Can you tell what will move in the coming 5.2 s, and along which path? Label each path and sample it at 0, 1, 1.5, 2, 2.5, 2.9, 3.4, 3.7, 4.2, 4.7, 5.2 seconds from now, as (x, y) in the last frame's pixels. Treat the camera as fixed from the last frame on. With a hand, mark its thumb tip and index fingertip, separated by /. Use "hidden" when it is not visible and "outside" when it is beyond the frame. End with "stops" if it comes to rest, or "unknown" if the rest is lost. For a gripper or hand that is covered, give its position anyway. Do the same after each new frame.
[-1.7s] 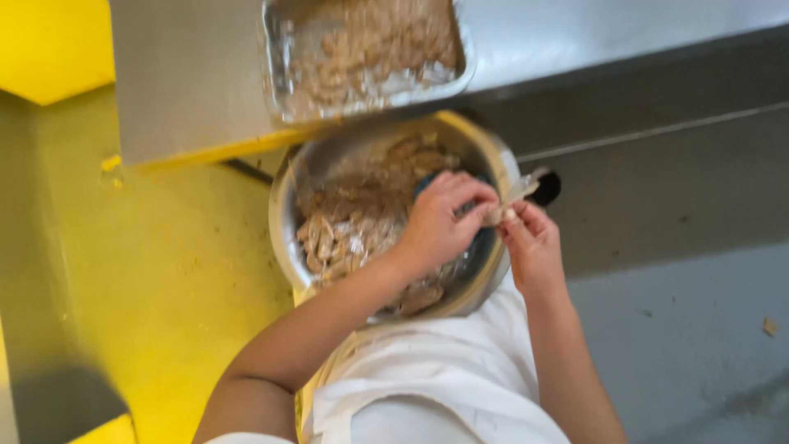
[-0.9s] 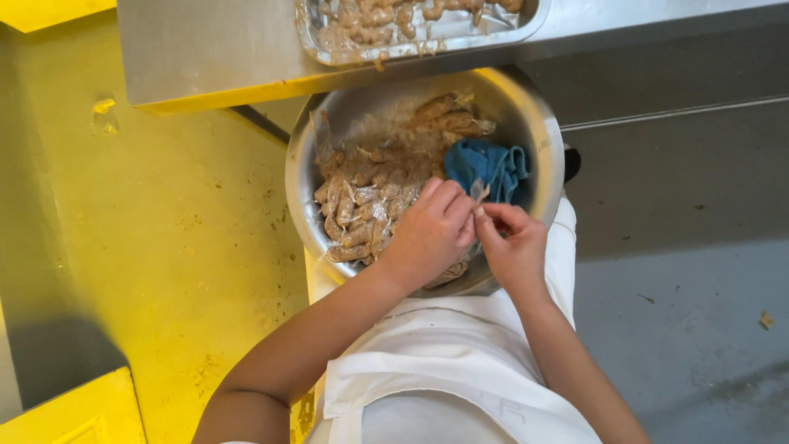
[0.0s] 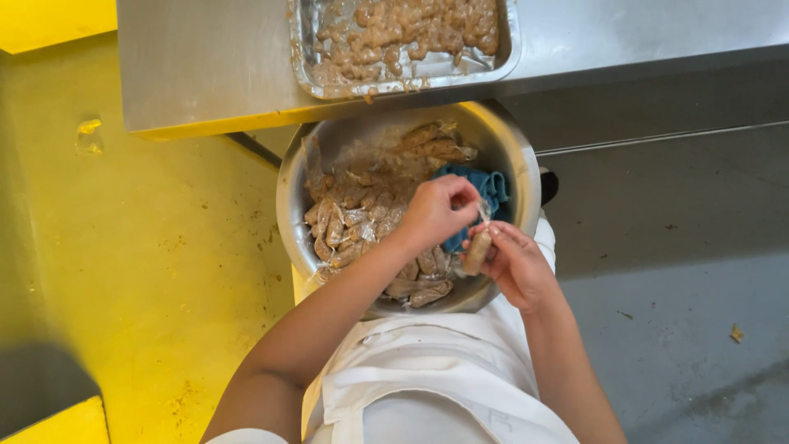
plastic-wrapped meat roll: (476, 250) (493, 229) hidden hidden hidden hidden hidden hidden hidden hidden hidden
plastic-wrapped meat roll: hidden hidden hidden (449, 253) (452, 279) (453, 257) (527, 251) (478, 230) (445, 252) (451, 257) (455, 250)
left hand: (474, 219)/(476, 209) (482, 212)/(467, 173) unknown
right hand: (489, 229)/(480, 227) (511, 220)/(503, 213) (429, 293)/(432, 292) (453, 234)/(446, 238) (456, 256)/(444, 257) (451, 239)/(442, 245) (525, 228)/(512, 246) (463, 223)/(463, 226) (452, 247)/(450, 241) (458, 246)/(457, 233) (463, 244)/(463, 236)

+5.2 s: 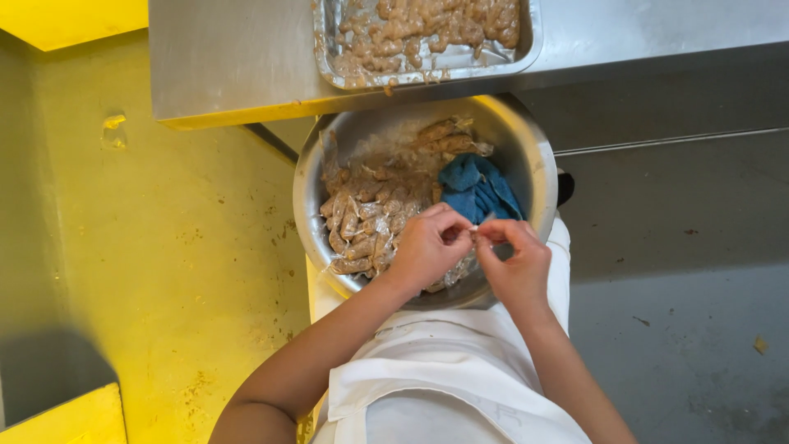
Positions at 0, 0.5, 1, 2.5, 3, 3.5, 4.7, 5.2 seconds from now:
blue cloth: (477, 190) (477, 190) (477, 208) (481, 195) stops
plastic-wrapped meat roll: (470, 244) (494, 256) (499, 231) hidden hidden hidden hidden hidden
plastic-wrapped meat roll: hidden hidden hidden hidden hidden hidden (467, 243) (533, 241)
left hand: (470, 237)/(473, 233) (491, 213)/(500, 204) (502, 231)/(506, 204) (334, 165)/(335, 159) (351, 170)/(358, 170) (373, 198)/(371, 202) (454, 228)/(475, 201) (425, 127)/(423, 117)
right hand: (478, 238)/(478, 230) (498, 226)/(487, 234) (503, 227)/(493, 234) (468, 250)/(455, 245) (439, 208)/(427, 203) (449, 212)/(434, 207) (457, 211)/(448, 219) (527, 212)/(510, 225)

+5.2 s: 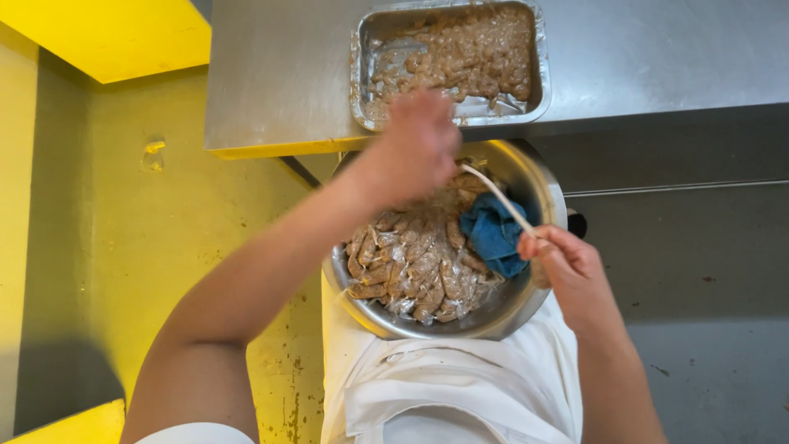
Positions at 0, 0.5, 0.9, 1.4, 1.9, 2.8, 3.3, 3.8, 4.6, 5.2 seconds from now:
blue cloth: (496, 231) (496, 231) (496, 231) (496, 231) (496, 231) (501, 259) (517, 238) (497, 246) stops
plastic-wrapped meat roll: (540, 268) (482, 250) (474, 258) (470, 277) (473, 284) (523, 249) (525, 269) hidden hidden hidden
left hand: (443, 159)/(441, 151) (423, 215)/(424, 178) (465, 235)/(472, 246) (468, 276)/(469, 273) (476, 274)/(480, 269) (527, 241)/(523, 230) (530, 250)/(528, 218) unknown
right hand: (535, 241)/(518, 252) (474, 241)/(474, 243) (485, 237)/(483, 233) (477, 274)/(475, 268) (481, 277)/(483, 267) (530, 250)/(523, 248) (543, 253)/(534, 251) (545, 258)/(544, 243) (502, 271)/(494, 264) (481, 249)/(469, 245)

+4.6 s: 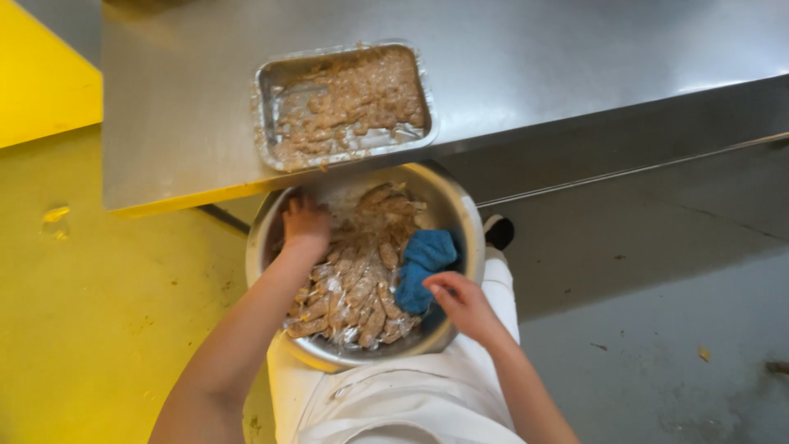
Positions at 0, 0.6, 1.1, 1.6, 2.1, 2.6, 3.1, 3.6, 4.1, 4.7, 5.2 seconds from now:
plastic-wrapped meat roll: hidden hidden (427, 283) (408, 289) (397, 264) (407, 286) (452, 291) (425, 296) (422, 298) (414, 293) (415, 283)
left hand: (327, 212)/(326, 215) (376, 210)/(380, 187) (423, 281)/(430, 278) (398, 224)/(409, 237) (396, 241)/(418, 243) (381, 238)/(392, 255) (377, 309)/(372, 311) (379, 315)/(390, 311) (410, 295)/(419, 292) (413, 284)/(419, 296) (413, 279)/(413, 259)
right hand: (434, 282)/(427, 276) (410, 265)/(399, 262) (431, 243)/(417, 248) (414, 259)/(406, 255) (410, 262)/(400, 259) (422, 278)/(417, 294) (456, 276)/(446, 284) (445, 280)/(441, 277) (434, 281)/(429, 280) (418, 274)/(413, 275) (414, 280)/(415, 275)

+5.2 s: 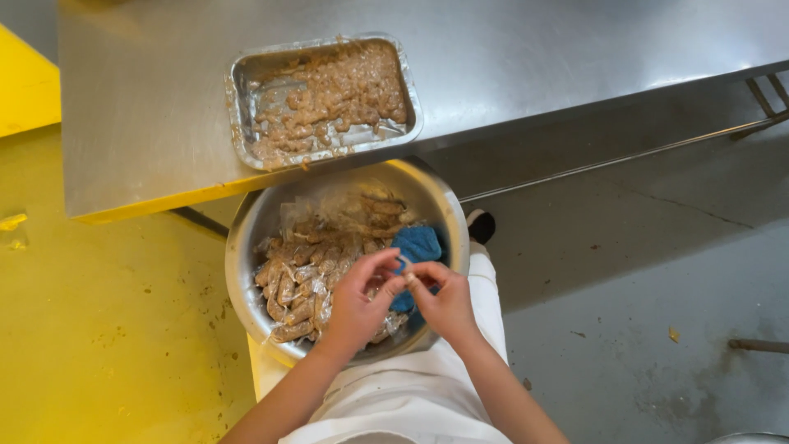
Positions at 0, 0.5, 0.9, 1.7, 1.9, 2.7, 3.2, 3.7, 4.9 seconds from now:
blue cloth: (415, 252) (415, 252) (415, 252) (421, 270) (426, 265) (411, 257) stops
plastic-wrapped meat roll: (404, 284) (401, 300) (414, 293) (439, 274) (432, 271) hidden hidden hidden hidden
left hand: (403, 279)/(401, 260) (394, 298)/(393, 294) (412, 290)/(413, 288) (431, 272)/(432, 256) (436, 268)/(435, 258) (468, 79)/(458, 59) (358, 237)/(369, 222) (370, 280)/(376, 261) (350, 239)/(373, 213)
right hand: (403, 281)/(404, 276) (404, 295)/(407, 284) (420, 290)/(418, 278) (449, 272)/(443, 270) (438, 278)/(435, 282) (460, 273)/(452, 264) (436, 278)/(426, 278) (410, 354)/(387, 314) (404, 274)/(393, 281)

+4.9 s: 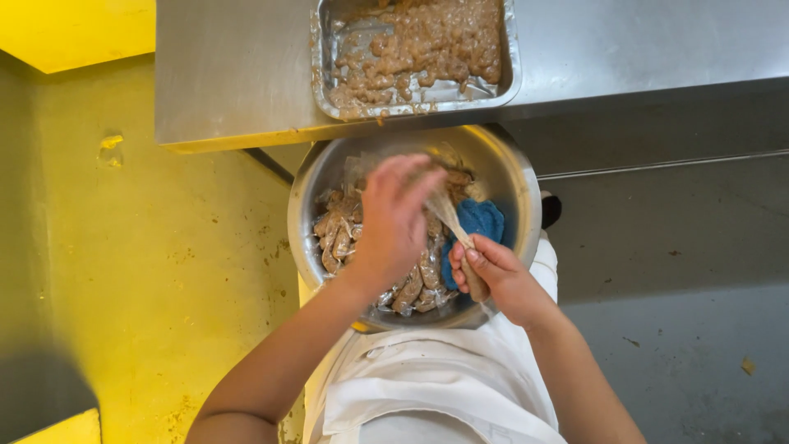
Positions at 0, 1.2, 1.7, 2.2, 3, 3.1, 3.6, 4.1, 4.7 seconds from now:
blue cloth: (475, 232) (475, 232) (475, 232) (475, 232) (475, 232) (475, 232) (475, 232) (468, 249) (456, 262)
plastic-wrapped meat roll: (475, 277) (485, 268) (458, 255) (467, 261) (460, 283) (466, 279) (498, 286) (465, 266) hidden
left hand: (420, 205)/(450, 180) (365, 163)/(394, 108) (467, 240)/(475, 250) (478, 252)/(478, 253) (459, 288)/(462, 281) (467, 278)/(469, 276) (461, 267)/(457, 260) (464, 237)/(465, 240) outside
right hand: (468, 250)/(455, 255) (488, 246)/(473, 256) (467, 240)/(461, 242) (470, 259)/(470, 256) (465, 287)/(468, 277) (473, 280)/(472, 271) (500, 264)/(489, 264) (471, 275)/(463, 280) (460, 189)/(445, 171)

